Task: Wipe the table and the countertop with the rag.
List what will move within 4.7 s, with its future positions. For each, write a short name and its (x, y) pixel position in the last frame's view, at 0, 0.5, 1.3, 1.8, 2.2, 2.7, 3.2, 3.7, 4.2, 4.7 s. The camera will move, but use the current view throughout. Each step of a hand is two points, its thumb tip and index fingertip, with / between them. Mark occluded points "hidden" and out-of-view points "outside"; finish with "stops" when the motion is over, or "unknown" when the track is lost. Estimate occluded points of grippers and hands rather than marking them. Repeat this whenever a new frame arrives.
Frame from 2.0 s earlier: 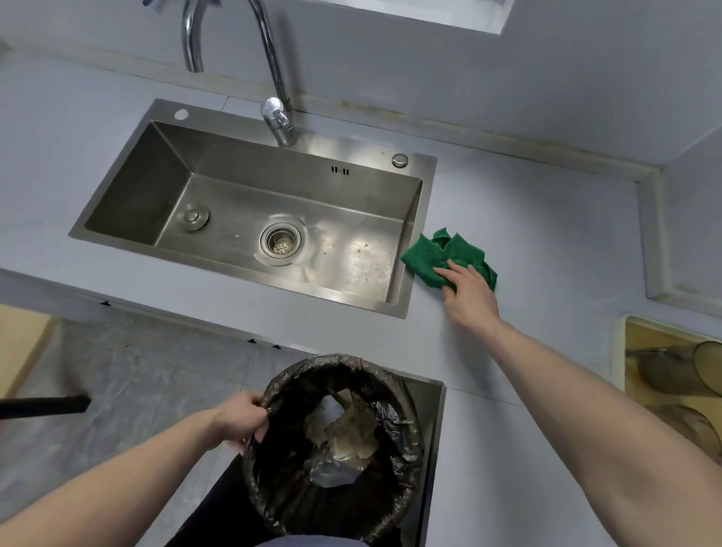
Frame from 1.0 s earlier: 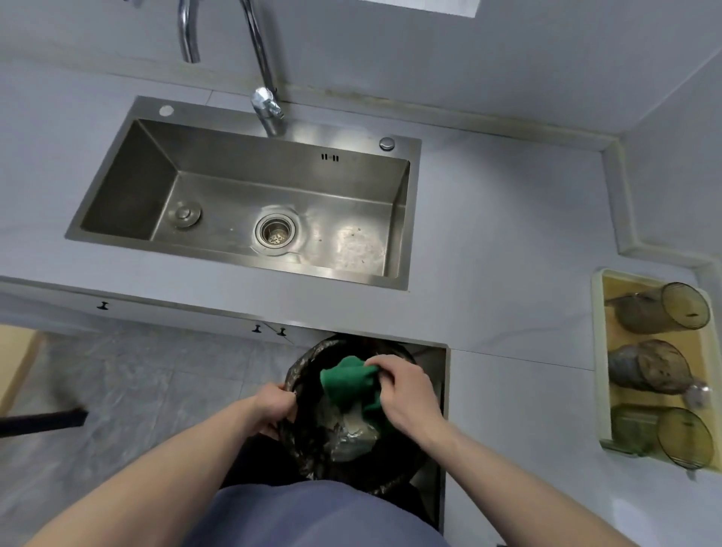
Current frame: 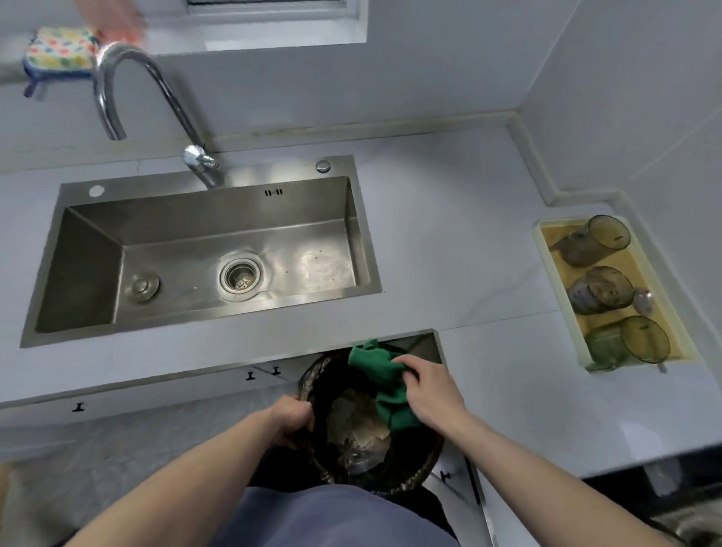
green rag: (382, 378) (419, 430) outside (548, 515) (502, 421) (495, 422) (499, 426) (492, 371) (544, 419) (501, 319)
trash bin with black liner: (370, 423) (335, 437) (343, 529) (347, 500) (355, 451) (363, 446) (354, 442) stops
left hand: (306, 430)/(311, 425) (274, 419)/(283, 413) (280, 493)/(288, 491) (291, 464)/(297, 463) (312, 437)/(314, 436) (331, 445)/(330, 452) (341, 470)/(362, 456) (390, 345)/(410, 309) (395, 341)/(410, 309) (396, 340)/(410, 308)
right hand: (405, 372)/(391, 362) (443, 450)/(438, 426) outside outside/(571, 524) (484, 436)/(487, 414) (481, 437)/(486, 414) (472, 438)/(488, 418) (464, 371)/(479, 353) (516, 427)/(532, 408) (472, 323)/(488, 309)

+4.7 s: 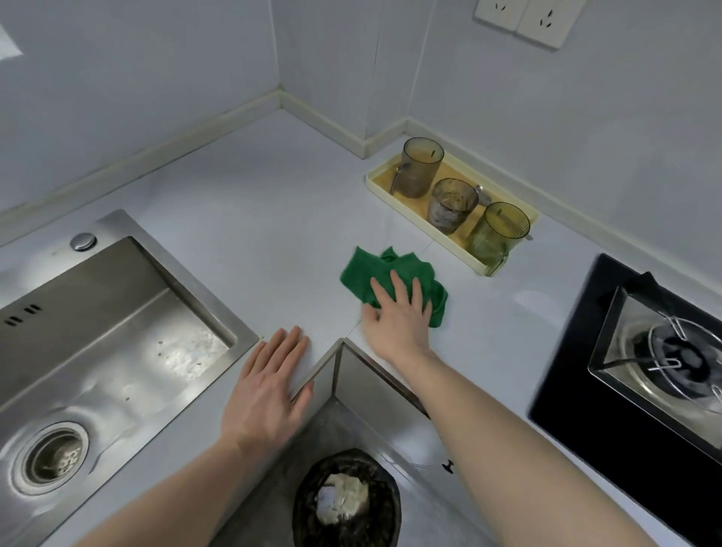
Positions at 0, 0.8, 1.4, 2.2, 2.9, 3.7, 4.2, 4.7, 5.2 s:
green rag: (394, 281) (443, 361) (379, 336) (476, 387) (496, 417) (589, 493) (634, 525) outside outside
left hand: (310, 380)/(301, 335) (307, 384)/(302, 338) (305, 388)/(302, 335) (307, 382)/(303, 336) (311, 384)/(306, 339) (570, 543)/(579, 484) outside/(642, 532) outside outside
right hand: (372, 304)/(376, 280) (416, 383)/(422, 353) (360, 373)/(359, 342) (431, 418)/(453, 379) (466, 462)/(477, 414) outside outside outside outside

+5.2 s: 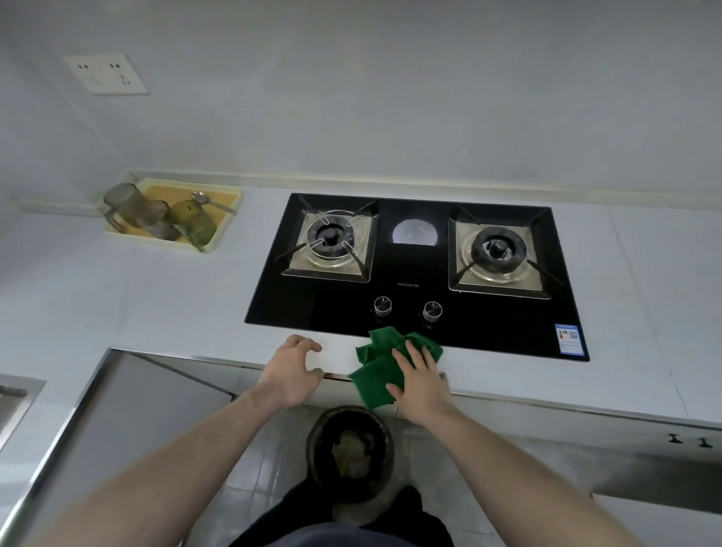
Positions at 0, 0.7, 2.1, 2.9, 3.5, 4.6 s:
green rag: (391, 362) (381, 329) (523, 324) (447, 356) (554, 339) (607, 358)
left hand: (317, 369)/(318, 348) (298, 329)/(307, 309) (378, 385)/(368, 351) (363, 395)/(366, 353) (405, 404)/(389, 371) (553, 393)/(531, 354)
right hand: (389, 382)/(397, 347) (390, 341)/(386, 319) (542, 337)/(527, 310) (467, 376)/(445, 340) (575, 354)/(558, 328) (625, 377)/(609, 343)

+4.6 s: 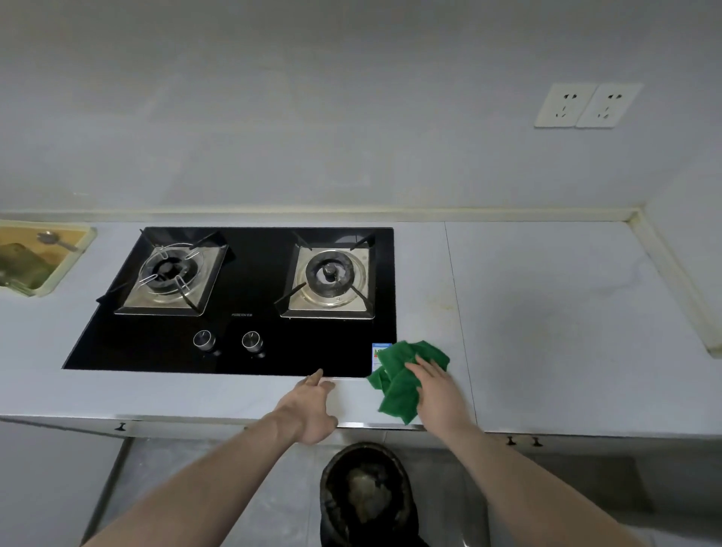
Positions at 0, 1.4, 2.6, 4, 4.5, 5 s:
green rag: (406, 373) (637, 371) (588, 308) (487, 288) (607, 276) (499, 276)
left hand: (332, 417)/(331, 377) (381, 340)/(353, 326) stops
right hand: (420, 391)/(409, 358) (627, 387)/(642, 368) (584, 320)/(592, 299) (493, 297)/(483, 282) (613, 287)/(611, 270) (501, 291)/(493, 274)

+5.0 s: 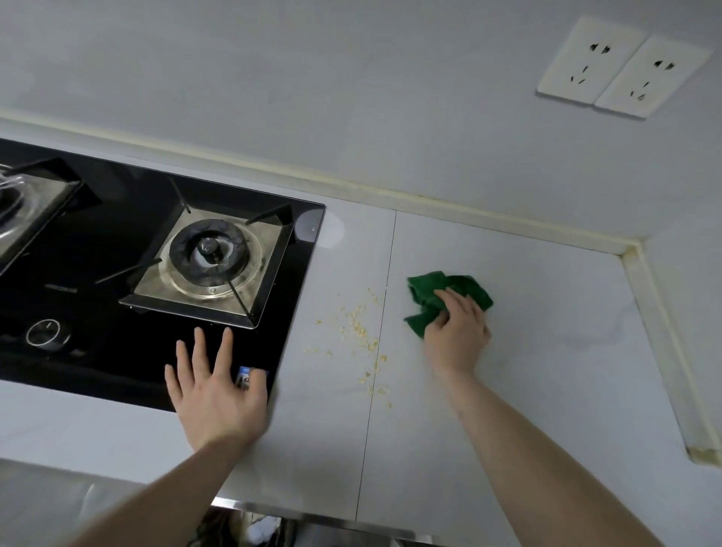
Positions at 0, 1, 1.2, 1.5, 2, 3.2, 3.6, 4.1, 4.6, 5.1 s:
green rag: (444, 299) (364, 289) (355, 316) (344, 261) (313, 364) (309, 410) (350, 332) (346, 346) (514, 381) (447, 432)
right hand: (442, 320)/(438, 294) (378, 303)/(359, 281) (377, 323)/(350, 306) (357, 263)/(341, 244) (339, 374)/(305, 365) (328, 443)/(306, 417) (368, 345)/(352, 324) (369, 353)/(350, 333) (511, 399)/(516, 378) (449, 451)/(451, 423)

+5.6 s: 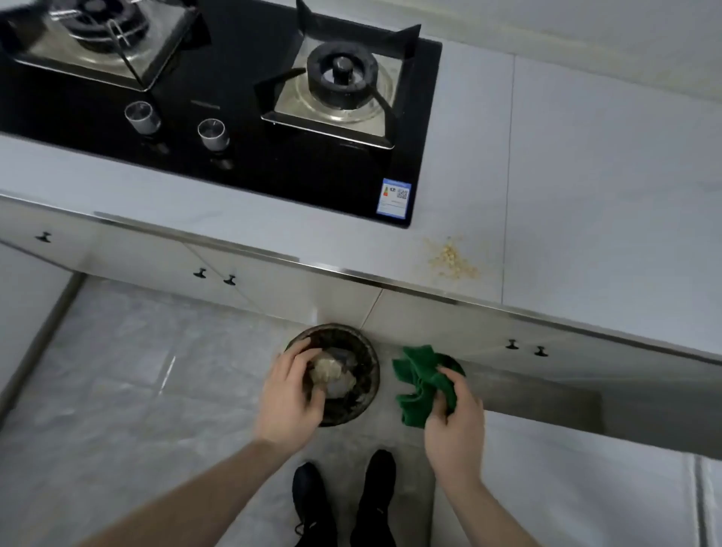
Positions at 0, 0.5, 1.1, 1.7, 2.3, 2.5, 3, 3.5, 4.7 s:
green rag: (425, 382) (389, 380) (391, 384) (494, 390) (548, 219) (510, 204) (489, 219) (433, 329) (426, 383)
trash bin with black liner: (333, 373) (329, 374) (328, 385) (357, 457) (377, 400) (380, 389) (389, 386) (389, 390) (387, 392)
left hand: (317, 387)/(320, 352) (315, 405)/(296, 408) (303, 416)/(298, 417) (279, 480)/(270, 477) (316, 450)/(315, 451) (319, 442)/(315, 437) (332, 433)/(325, 429) (333, 437)/(321, 432) (320, 439)/(322, 437)
right hand: (439, 396)/(438, 366) (405, 384)/(394, 364) (405, 386)/(395, 368) (522, 405)/(513, 368) (578, 222)/(564, 198) (537, 206)/(525, 190) (499, 239)/(488, 205) (466, 339)/(425, 315) (467, 370)/(420, 353)

